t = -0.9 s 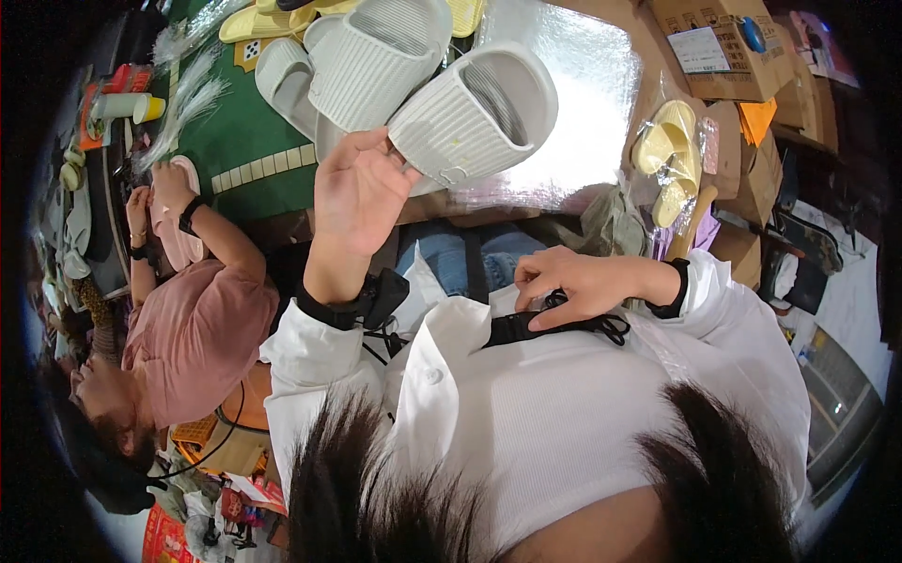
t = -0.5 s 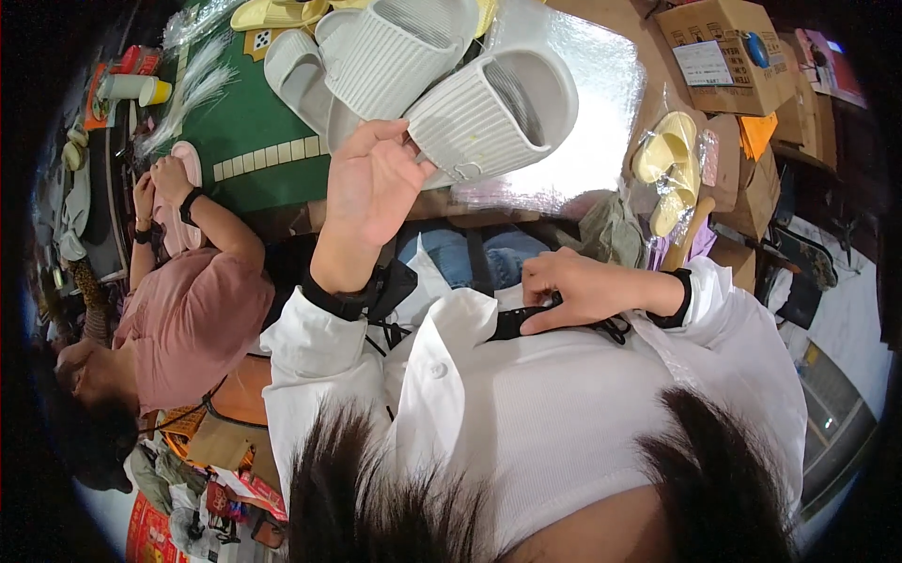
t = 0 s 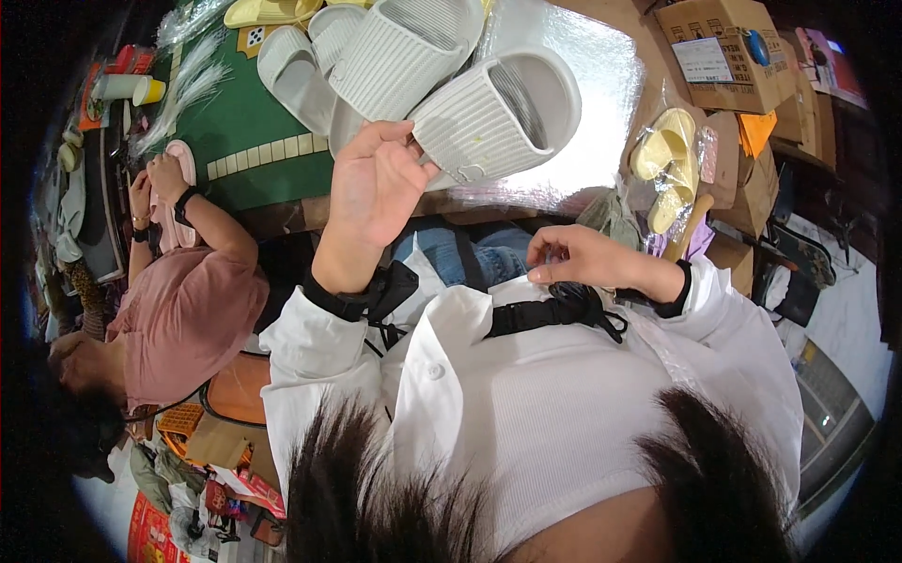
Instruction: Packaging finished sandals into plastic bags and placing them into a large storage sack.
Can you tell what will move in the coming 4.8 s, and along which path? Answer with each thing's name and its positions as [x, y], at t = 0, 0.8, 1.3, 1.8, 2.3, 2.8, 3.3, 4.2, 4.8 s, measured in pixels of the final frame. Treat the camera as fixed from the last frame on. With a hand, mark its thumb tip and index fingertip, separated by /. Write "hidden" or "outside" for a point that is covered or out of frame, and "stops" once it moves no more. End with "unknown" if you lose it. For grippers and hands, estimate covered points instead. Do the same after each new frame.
pair of light gray sandals: [451, 93] [514, 89] [523, 129] [527, 134] [527, 134] [522, 129] [515, 113] [580, 116] [552, 125]
left hand: [400, 123]/[420, 98] [519, 111]/[538, 112] [476, 207]/[482, 194] [418, 232]/[431, 230] [406, 255]/[413, 253] [457, 196]/[461, 186] [466, 176]/[471, 162] [502, 185]/[507, 170] [495, 172]/[493, 166]
right hand: [531, 286]/[538, 274] [558, 140]/[581, 107] [545, 159]/[540, 157] [562, 195]/[556, 185] [566, 301]/[556, 288] [527, 186]/[508, 162] [521, 158]/[513, 137] [565, 134]/[576, 116] [537, 138]/[551, 130]

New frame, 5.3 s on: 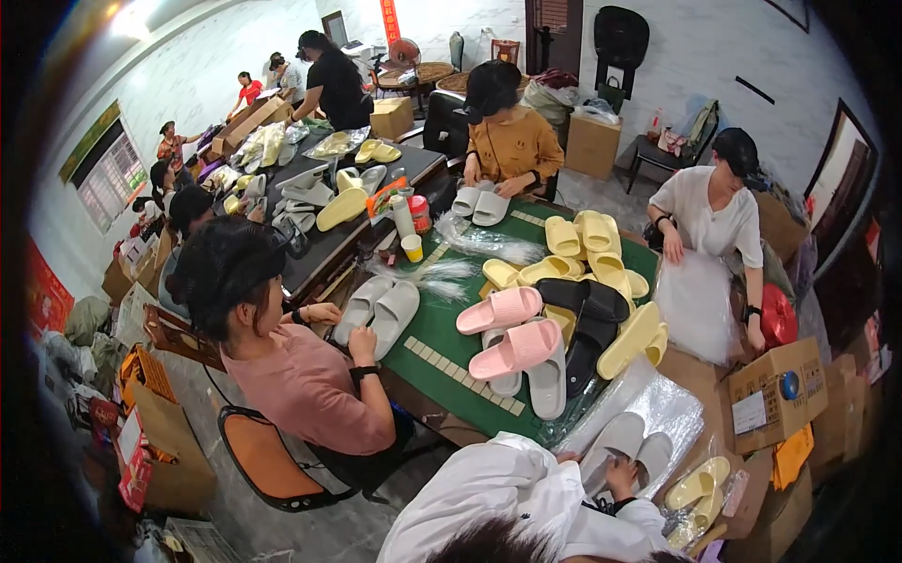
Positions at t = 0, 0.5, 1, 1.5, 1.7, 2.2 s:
pair of light gray sandals: [629, 453] [626, 453] [625, 452] [626, 451] [630, 454] [655, 453]
left hand: [562, 480]/[563, 475] [557, 480]/[557, 476] [563, 480]/[564, 474] [572, 477]/[572, 474] [571, 477]/[571, 474] [577, 474]/[579, 466]
right hand: [609, 459]/[624, 456] [605, 461]/[621, 456] [607, 461]/[623, 455] [606, 460]/[623, 455] [612, 460]/[626, 458] [651, 463]/[655, 457]

